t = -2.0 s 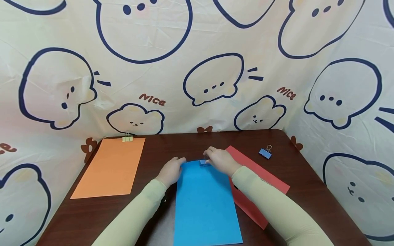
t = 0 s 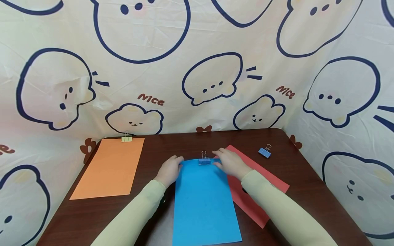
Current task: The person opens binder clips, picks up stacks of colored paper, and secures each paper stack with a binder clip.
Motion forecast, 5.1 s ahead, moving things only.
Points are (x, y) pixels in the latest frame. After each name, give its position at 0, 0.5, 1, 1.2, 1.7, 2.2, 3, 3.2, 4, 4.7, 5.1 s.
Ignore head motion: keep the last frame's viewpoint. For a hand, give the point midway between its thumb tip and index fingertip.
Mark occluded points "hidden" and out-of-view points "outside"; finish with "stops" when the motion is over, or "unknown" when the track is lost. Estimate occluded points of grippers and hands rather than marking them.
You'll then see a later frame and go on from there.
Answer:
blue paper stack: (204, 200) (203, 199) (204, 199) (203, 199) (203, 200) (203, 200) (203, 200) (203, 199) (198, 194) (189, 185) (184, 180)
blue binder clip: (204, 161) (202, 162) (202, 162) (201, 162) (201, 162) (201, 163) (201, 163) (201, 163) (198, 158) (193, 152) (187, 149)
left hand: (180, 165) (178, 165) (177, 165) (177, 165) (172, 165) (180, 176) (194, 208) (193, 210) (190, 204) (182, 193) (176, 188)
right hand: (210, 159) (228, 175) (231, 181) stops

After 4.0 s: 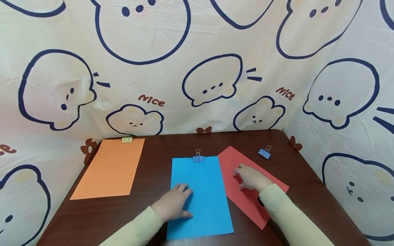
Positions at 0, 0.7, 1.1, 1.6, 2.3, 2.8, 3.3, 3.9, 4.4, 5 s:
blue paper stack: (198, 195) (189, 186) (183, 181) (178, 177) (170, 173) (165, 169) (163, 166) stops
blue binder clip: (198, 159) (193, 153) (187, 149) (182, 147) (174, 144) (171, 142) (168, 139) stops
left hand: (189, 205) (182, 194) (176, 189) (171, 185) (163, 180) (159, 176) (156, 173) (155, 172) (155, 172) (168, 179)

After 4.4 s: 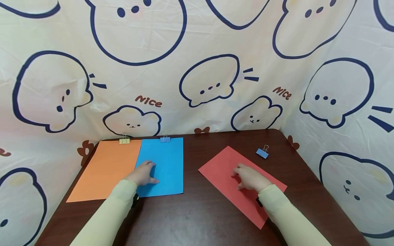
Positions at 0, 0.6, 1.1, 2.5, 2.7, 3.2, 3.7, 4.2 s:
left hand: (153, 173) (166, 180) (180, 186) (184, 195) (184, 195) (185, 193) (188, 193) (197, 197)

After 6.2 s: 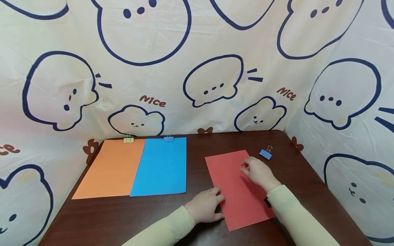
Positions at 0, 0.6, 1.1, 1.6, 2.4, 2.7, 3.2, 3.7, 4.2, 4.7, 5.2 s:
right hand: (237, 169) (249, 152) (256, 145) (260, 142) (264, 148) (264, 148) (265, 150) (261, 150) (260, 153) (258, 158) (257, 154)

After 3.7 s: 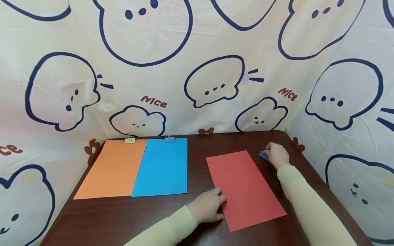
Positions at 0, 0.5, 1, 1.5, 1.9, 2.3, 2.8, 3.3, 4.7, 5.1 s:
blue binder clip: (263, 155) (262, 155) (261, 155) (262, 156) (262, 156) (262, 157) (260, 154) (257, 155) stops
left hand: (220, 212) (221, 212) (221, 212) (220, 212) (220, 212) (220, 212) (221, 210) (220, 196) (207, 168) (207, 168)
right hand: (262, 151) (261, 154) (259, 158) (258, 154) (259, 154) (258, 155) (257, 150) (254, 153) (252, 156) (252, 156)

